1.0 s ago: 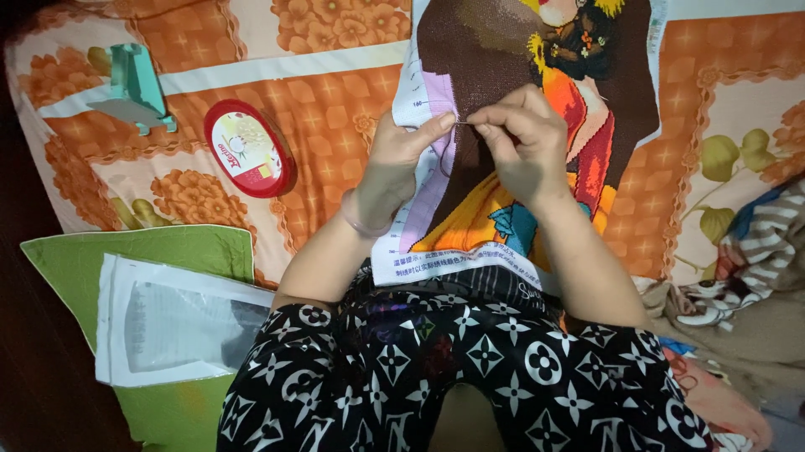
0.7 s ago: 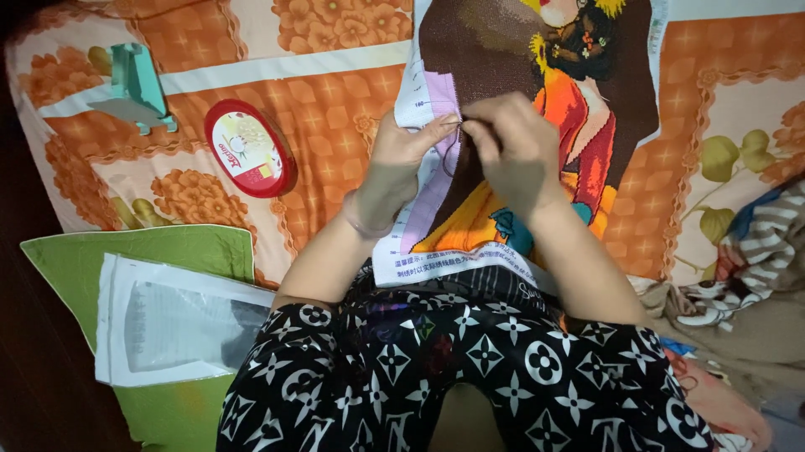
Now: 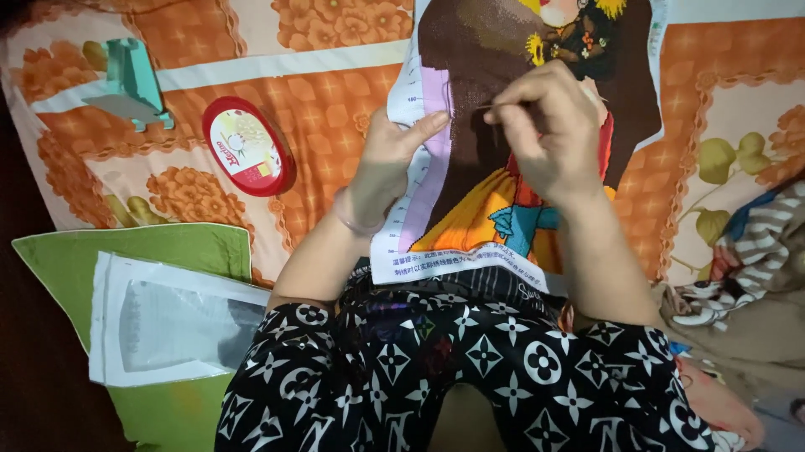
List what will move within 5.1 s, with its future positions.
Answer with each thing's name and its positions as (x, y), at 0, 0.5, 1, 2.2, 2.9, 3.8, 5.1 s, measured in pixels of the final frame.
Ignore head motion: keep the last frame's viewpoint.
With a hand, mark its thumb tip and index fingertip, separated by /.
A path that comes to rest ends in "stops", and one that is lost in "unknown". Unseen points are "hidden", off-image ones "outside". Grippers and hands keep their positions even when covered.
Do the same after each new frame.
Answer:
colorful cross-stitch canvas: (521, 123) (520, 124) (511, 137) (507, 128) (509, 129) stops
embroidery needle with dark thread: (485, 105) hidden hidden hidden (446, 138) (453, 137) hidden
left hand: (446, 114)/(446, 89) (456, 129)/(443, 98) (416, 51)/(414, 56) (431, 137)/(425, 110) (433, 136)/(425, 113) (441, 132)/(435, 114) (444, 134)/(440, 118)
right hand: (507, 97)/(500, 106) (479, 171)/(474, 165) (421, 215)/(416, 218) (489, 193)/(478, 210) (467, 144)/(456, 135) (472, 131)/(464, 130) (456, 131)/(453, 146)

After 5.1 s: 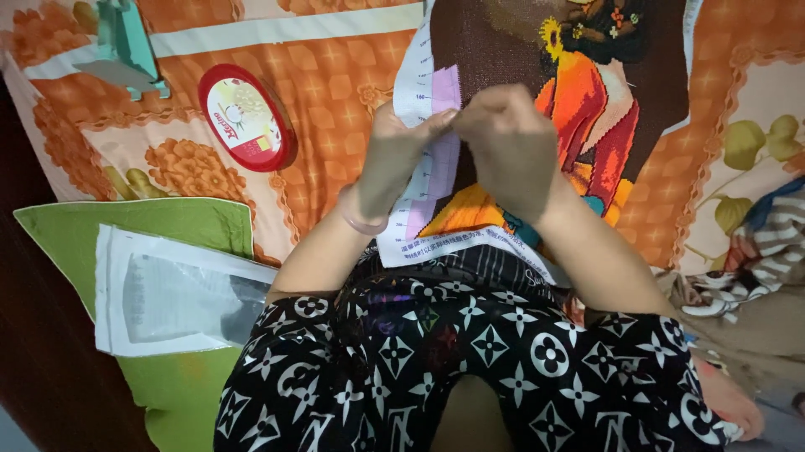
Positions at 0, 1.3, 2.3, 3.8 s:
left hand: (454, 112)/(450, 94) (463, 105)/(439, 110) (462, 112)/(459, 88) (452, 108)/(449, 81)
right hand: (467, 109)/(463, 126) (498, 115)/(476, 109) (492, 112)/(483, 114) (488, 114)/(476, 105)

